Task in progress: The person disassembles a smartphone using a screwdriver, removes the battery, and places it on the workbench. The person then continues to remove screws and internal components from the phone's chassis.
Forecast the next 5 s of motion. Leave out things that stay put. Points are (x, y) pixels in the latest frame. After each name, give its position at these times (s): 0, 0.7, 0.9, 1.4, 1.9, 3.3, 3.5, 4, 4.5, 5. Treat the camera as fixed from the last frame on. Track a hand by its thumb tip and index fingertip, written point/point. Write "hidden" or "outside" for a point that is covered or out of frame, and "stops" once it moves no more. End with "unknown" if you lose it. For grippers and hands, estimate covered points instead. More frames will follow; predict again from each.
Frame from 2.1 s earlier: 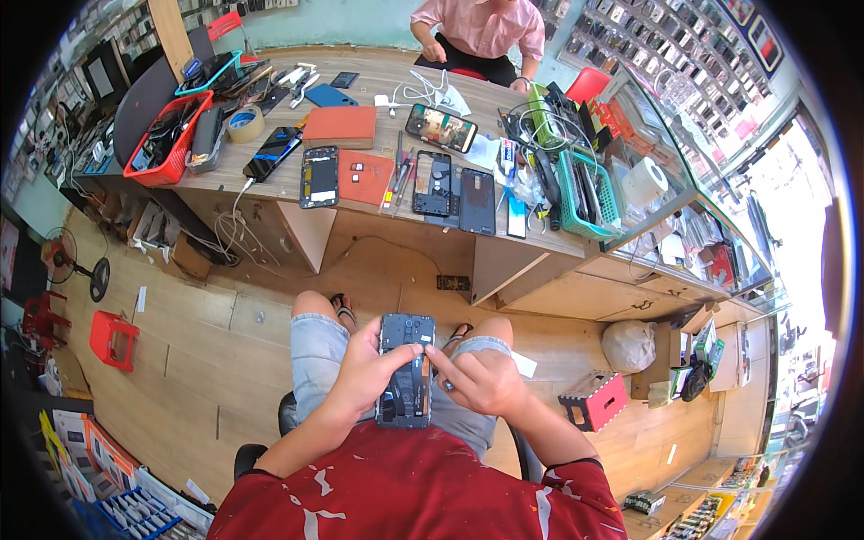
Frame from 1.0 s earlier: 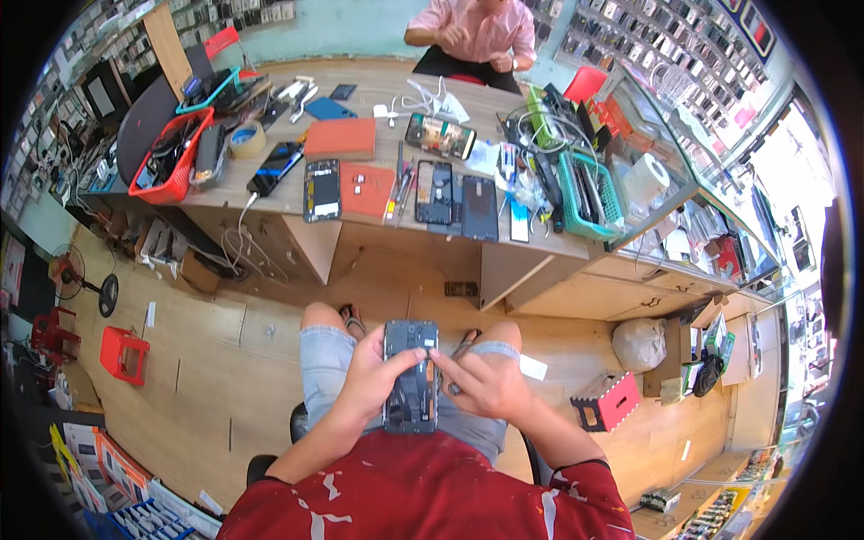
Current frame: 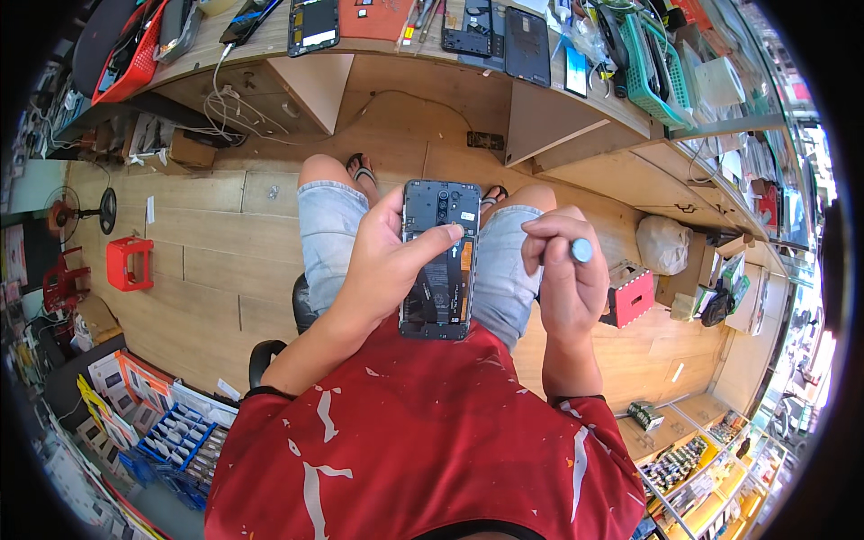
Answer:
silver precision screwdriver: (576, 251) (515, 296) (513, 300) (513, 302) (518, 300) (523, 309) (521, 314) (518, 302) (532, 309) (514, 298)
right hand: (563, 246)/(531, 229) (472, 302)/(488, 263) (467, 303)/(485, 262) (467, 307)/(487, 264) (473, 304)/(493, 263) (476, 311)/(498, 272) (475, 318)/(495, 277) (471, 305)/(492, 266) (478, 309)/(498, 272) (497, 286)/(481, 248)

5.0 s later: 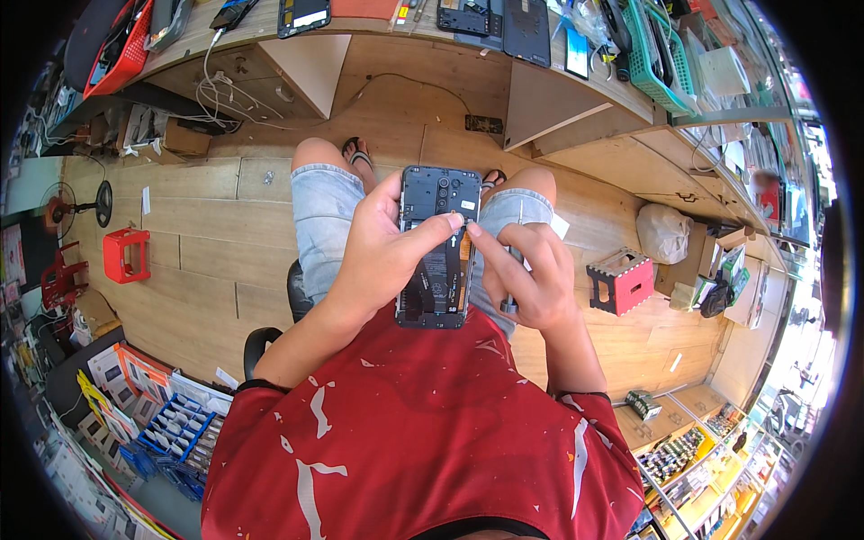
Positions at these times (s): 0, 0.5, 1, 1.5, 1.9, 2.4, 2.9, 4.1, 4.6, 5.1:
silver precision screwdriver: (512, 283) (511, 282) (518, 282) (510, 284) (509, 282) (543, 256) (525, 266) (522, 271) (513, 280) (510, 285)
right hand: (494, 271)/(477, 231) (482, 251)/(479, 225) (487, 246)/(484, 222) (484, 261)/(474, 229) (482, 260)/(475, 235) (514, 264)/(522, 243) (473, 264)/(494, 242) (470, 265)/(493, 245) (465, 265)/(487, 247) (461, 266)/(485, 250)

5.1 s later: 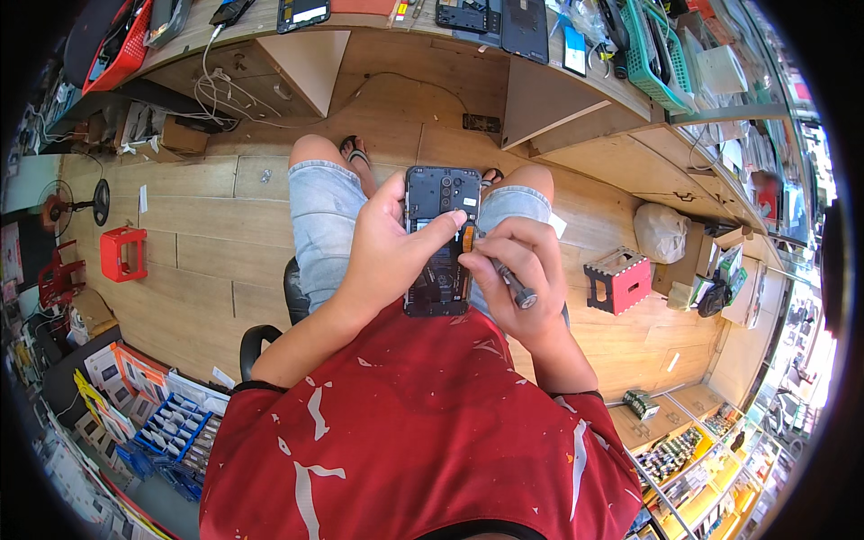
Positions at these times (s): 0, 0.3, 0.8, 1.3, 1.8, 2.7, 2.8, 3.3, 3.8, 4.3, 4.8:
opened smartphone with exposed battery: (440, 243) (440, 245) (441, 246) (430, 242) (413, 238) (461, 178) (463, 174) (481, 172) (365, 205) (373, 235) (388, 243)
silver precision screwdriver: (509, 279) (531, 249) (536, 242) (550, 253) (536, 218) (412, 153) (413, 149) (435, 137) (414, 167) (442, 180) (471, 239)
black motherboard cover: (443, 190) (444, 189) (445, 192) (434, 188) (414, 184) hidden hidden hidden (360, 149) (367, 180) (387, 193)
left hand: (459, 215)/(452, 189) (457, 213)/(451, 191) (458, 215)/(454, 192) (445, 210)/(441, 188) (425, 203)/(420, 182) (441, 194)/(450, 172) (442, 189)/(456, 157) (469, 189)/(489, 149) (377, 165)/(379, 144) (369, 199)/(390, 180) (398, 230)/(403, 186)
right hand: (460, 260)/(484, 244) (485, 247)/(501, 229) (501, 240)/(506, 227) (518, 232)/(512, 221) (499, 205)/(500, 193) (450, 136)/(407, 132) (453, 135)/(410, 129) (475, 127)/(429, 118) (439, 141)/(387, 143) (473, 168)/(438, 164) (439, 250)/(449, 223)

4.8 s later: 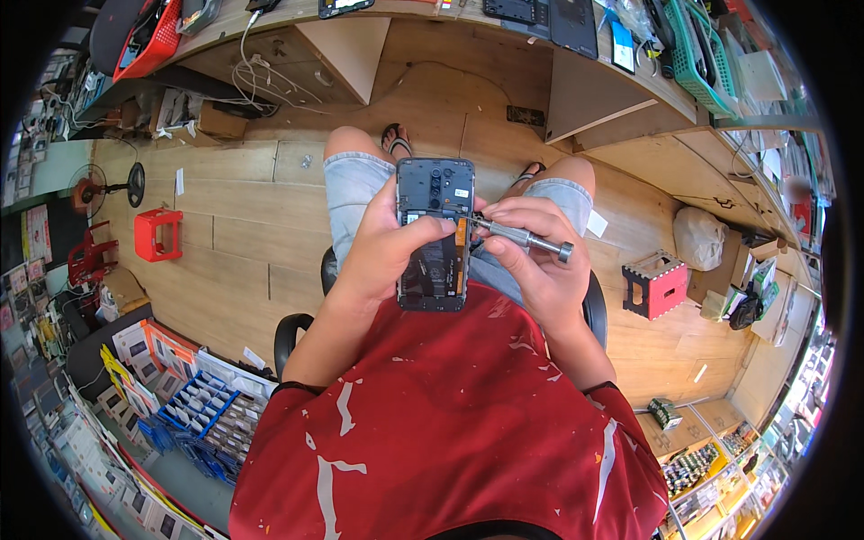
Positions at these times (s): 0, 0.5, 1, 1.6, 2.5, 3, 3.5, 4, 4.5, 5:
opened smartphone with exposed battery: (435, 235) (439, 238) (440, 242) (428, 248) (426, 256) (430, 260) (435, 259) stops
silver precision screwdriver: (520, 235) (514, 238) (549, 238) (488, 206) (493, 251) (500, 252) (500, 262) (503, 267) (504, 273) (507, 275)
black motherboard cover: (436, 184) (442, 186) (445, 188) (431, 196) (431, 205) (438, 208) (442, 210) (444, 209) stops
left hand: (447, 222)/(452, 177) (445, 225)/(451, 180) (436, 217)/(465, 184) (394, 189)/(457, 189) (392, 184)/(460, 178) (446, 242)/(465, 205) (450, 243)/(462, 195) (450, 245)/(463, 195) (450, 243)/(468, 200) (454, 244)/(472, 201)
right hand: (487, 244)/(499, 218) (476, 245)/(491, 219) (527, 235)/(528, 220) (482, 225)/(465, 168) (497, 256)/(466, 197) (503, 248)/(471, 199) (484, 239)/(471, 201) (489, 243)/(471, 201) (485, 241)/(479, 201) (484, 243)/(482, 202)

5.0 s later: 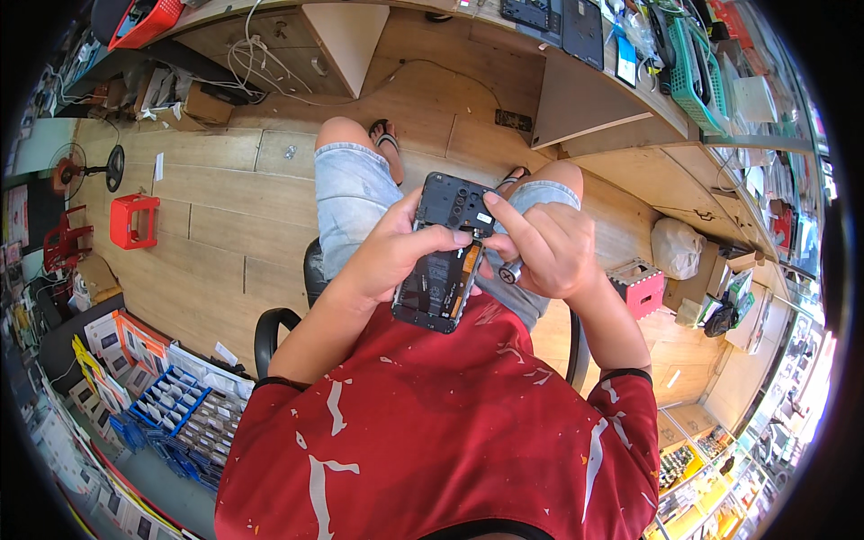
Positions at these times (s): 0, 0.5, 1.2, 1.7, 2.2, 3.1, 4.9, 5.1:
opened smartphone with exposed battery: (443, 254) (444, 249) (449, 252) (453, 251) (452, 266) (451, 256) (458, 251) (460, 244)
silver precision screwdriver: (513, 270) (516, 259) (521, 267) (550, 249) (541, 248) hidden (485, 272) (485, 262)
black motherboard cover: (456, 204) (459, 202) (464, 206) (465, 208) (465, 227) (624, 62) (588, 32) (588, 32)
left hand: (461, 237)/(478, 196) (463, 234)/(478, 189) (470, 236)/(485, 189) (474, 241)/(486, 186) (468, 257)/(481, 201) (467, 240)/(477, 200) (442, 197)/(477, 203) (434, 183)/(475, 192)
right hand: (489, 238)/(493, 196) (500, 247)/(495, 183) (482, 247)/(507, 189) (491, 235)/(506, 224) (490, 244)/(493, 252) (645, 80)/(644, 89) (499, 255)/(497, 223) (497, 247)/(501, 218)

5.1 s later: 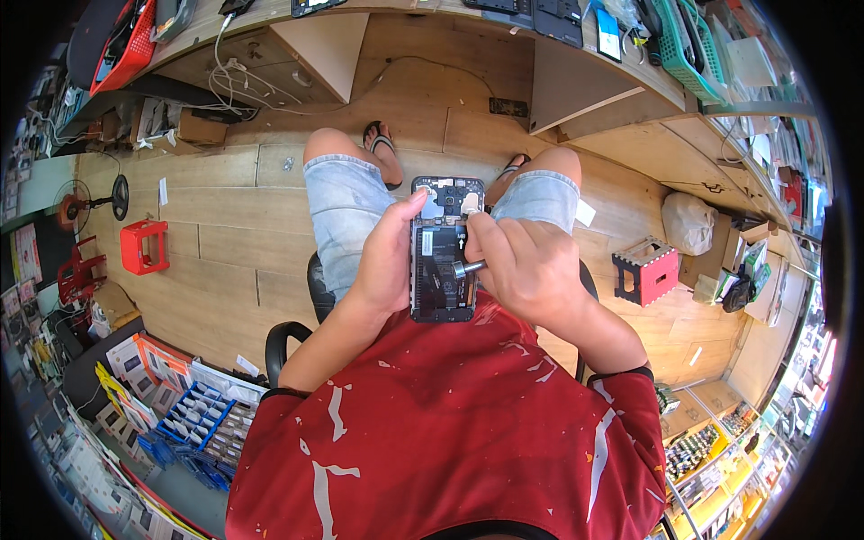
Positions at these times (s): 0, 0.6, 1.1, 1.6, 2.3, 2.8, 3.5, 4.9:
silver precision screwdriver: (471, 267) (575, 24) (491, 260) (473, 267) (447, 291) (568, 33) (544, 155) (473, 235)
left hand: (413, 191)/(457, 194) (399, 186)/(467, 169) (410, 187)/(469, 164) (415, 193)/(467, 168) (414, 186)/(470, 166) (409, 180)/(470, 162) (400, 185)/(462, 162) (427, 204)/(470, 179)
right hand: (484, 249)/(484, 220) (564, 21)/(572, 18) (480, 240)/(467, 220) (461, 249)/(456, 230) (466, 272)/(450, 237) (553, 36)/(562, 27) (508, 147)/(504, 126) (465, 245)/(461, 226)

